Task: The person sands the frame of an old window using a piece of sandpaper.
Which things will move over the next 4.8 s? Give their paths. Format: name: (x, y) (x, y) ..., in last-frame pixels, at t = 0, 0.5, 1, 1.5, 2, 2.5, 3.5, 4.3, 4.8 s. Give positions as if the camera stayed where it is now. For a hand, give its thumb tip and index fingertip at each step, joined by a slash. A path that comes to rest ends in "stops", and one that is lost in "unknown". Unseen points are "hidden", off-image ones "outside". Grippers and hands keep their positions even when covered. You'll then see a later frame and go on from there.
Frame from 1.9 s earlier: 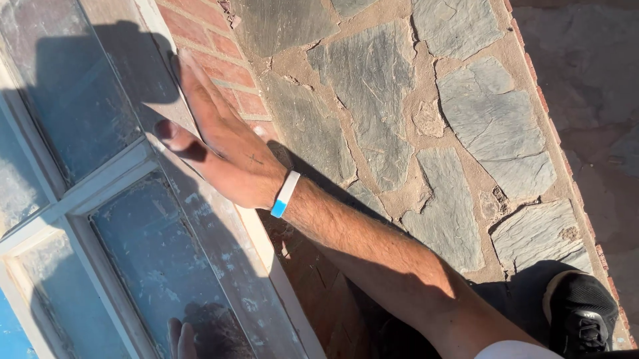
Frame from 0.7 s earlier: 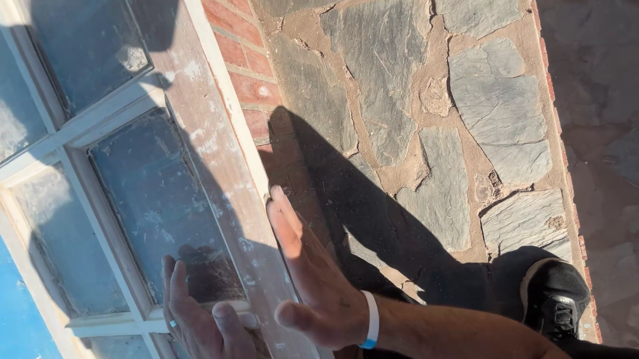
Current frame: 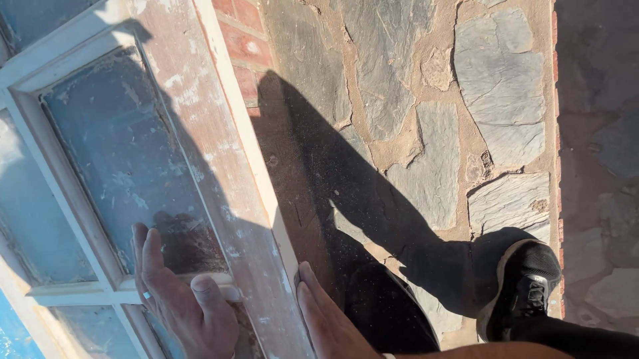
small folded piece of sandpaper: (298, 281) (237, 104) (281, 268) (281, 196) (272, 215) (298, 240) (309, 272) (299, 211) (316, 262)
left hand: (199, 270)/(152, 234) (203, 277)/(153, 235) (206, 277)/(158, 229) (206, 272)/(156, 233) (203, 278)/(154, 229) (218, 271)/(166, 231) (218, 277)/(166, 236) (205, 271)/(155, 231) (193, 294)/(114, 280)
right hand: (291, 352)/(295, 246) (240, 202)/(244, 107) (291, 345)/(290, 280) (299, 290)/(285, 200) (293, 324)/(289, 238) (318, 317)/(300, 243) (311, 349)/(307, 268) (332, 233)/(304, 187) (331, 261)/(314, 222)

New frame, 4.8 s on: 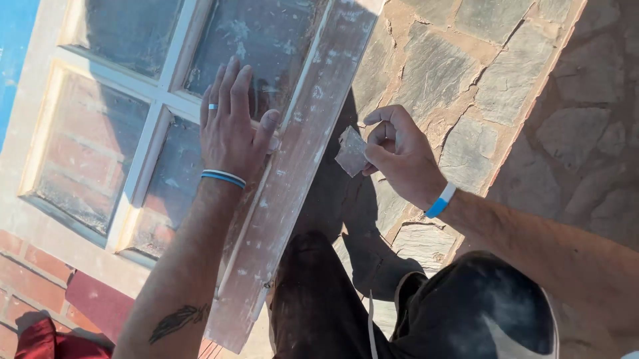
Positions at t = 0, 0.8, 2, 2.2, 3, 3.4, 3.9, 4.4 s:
small folded piece of sandpaper: (351, 152) hidden (339, 170) hidden hidden hidden hidden hidden
left hand: (276, 115)/(239, 71) (359, 219)/(372, 205) (311, 182)/(329, 183) (329, 162)/(338, 163) (320, 216)/(338, 215) (320, 191)/(325, 193) (325, 188)/(339, 182) (324, 166)/(341, 163)
right hand: (365, 153)/(366, 130) (420, 231)/(424, 210) (419, 267)/(441, 248) (422, 267)/(443, 249) (428, 270)/(448, 253) (427, 267)/(445, 250) (436, 269)/(454, 252) (432, 271)/(449, 254)

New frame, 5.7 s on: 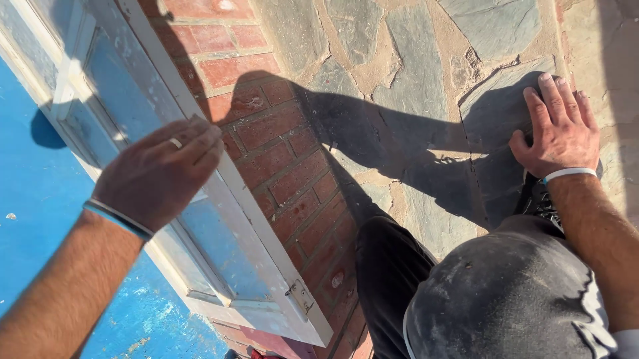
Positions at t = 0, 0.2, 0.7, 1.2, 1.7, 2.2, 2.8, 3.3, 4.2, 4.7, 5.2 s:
small folded piece of sandpaper: hidden hidden hidden hidden hidden hidden hidden hidden hidden (265, 276) (285, 244)
left hand: (205, 167)/(213, 148) (233, 215)/(248, 202) (280, 288)/(284, 278) (250, 234)/(263, 221) (257, 236)/(263, 227) (272, 257)/(277, 248) (248, 237)/(259, 223) (257, 243)/(268, 225) (270, 276)/(269, 273) (248, 273)/(242, 273) (272, 321)/(244, 304)
right hand: (515, 139)/(532, 96) (515, 141)/(531, 100) (512, 144)/(524, 97) (513, 142)/(526, 104) (513, 143)/(524, 102) (517, 145)/(533, 106) (512, 146)/(527, 106) (514, 145)/(528, 102) (455, 151)/(443, 113) (264, 258)/(271, 273) (280, 251)/(283, 228)

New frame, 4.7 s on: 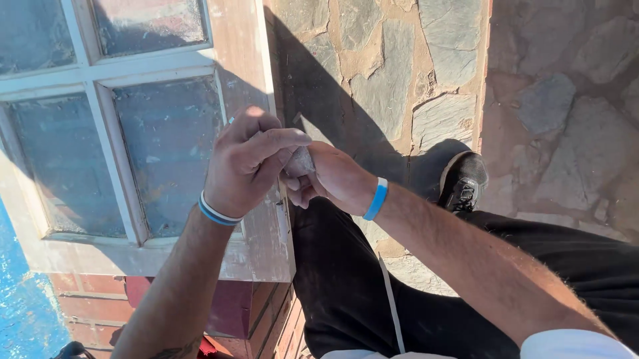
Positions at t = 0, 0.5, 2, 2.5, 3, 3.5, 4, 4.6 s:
small folded piece of sandpaper: (299, 162) (302, 150) hidden (293, 176) (293, 180) (289, 145) (290, 148) (282, 100)
left hand: (293, 146)/(303, 135) (280, 221)/(247, 199) (295, 244)/(250, 210) (287, 257)/(243, 234) (287, 267)/(240, 248) (278, 268)/(243, 253) (277, 275)/(244, 256) (286, 267)/(250, 250)
right hand: (289, 151)/(287, 172) (298, 153)/(300, 135) (294, 157)/(281, 165) (298, 177)/(283, 183) (298, 164)/(283, 174) (294, 128)/(273, 136) (296, 132)/(272, 139) (293, 102)/(269, 99)

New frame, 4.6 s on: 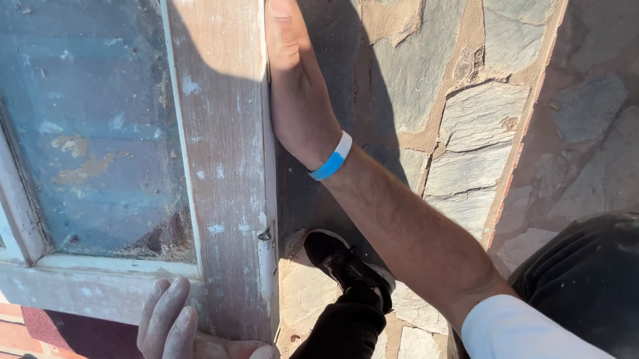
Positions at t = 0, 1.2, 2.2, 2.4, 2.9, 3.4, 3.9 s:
small folded piece of sandpaper: (267, 55) (274, 46) (282, 35) (270, 55) outside (275, 32) (278, 68)
left hand: (248, 329)/(191, 300) (214, 336)/(190, 299) (221, 311)/(201, 289) (223, 315)/(204, 290) (224, 307)/(214, 281) (265, 312)/(215, 276) (273, 306)/(226, 277)
right hand: (286, 59)/(244, 51) outside/(236, 1) (303, 16)/(256, 20) (289, 30)/(245, 16) outside outside (285, 7)/outside

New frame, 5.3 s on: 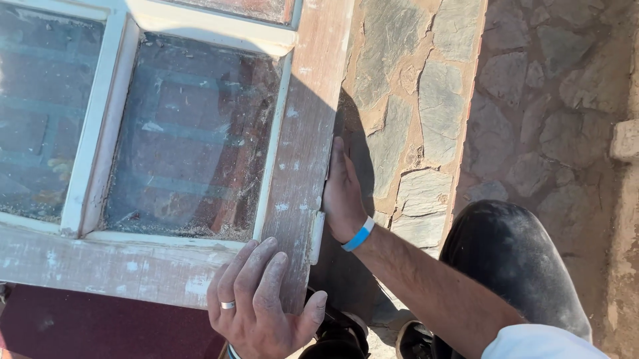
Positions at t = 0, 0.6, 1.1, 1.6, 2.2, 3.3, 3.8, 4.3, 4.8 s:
small folded piece of sandpaper: (329, 160) (357, 36) (334, 176) (341, 122) (329, 147) (327, 153) (323, 155) (330, 150) (338, 144)
left hand: (321, 288)/(278, 256) (321, 288)/(283, 256) (317, 282)/(279, 252) (320, 281)/(283, 251) (319, 274)/(284, 249) stops
right hand: (344, 124)/(319, 115) (369, 30)/(329, 35) (338, 163)/(324, 146) (352, 115)/(310, 118) (344, 138)/(318, 119) (343, 142)/(316, 122) (343, 147)/(320, 118) (326, 92)/(312, 101) (345, 155)/(342, 134)

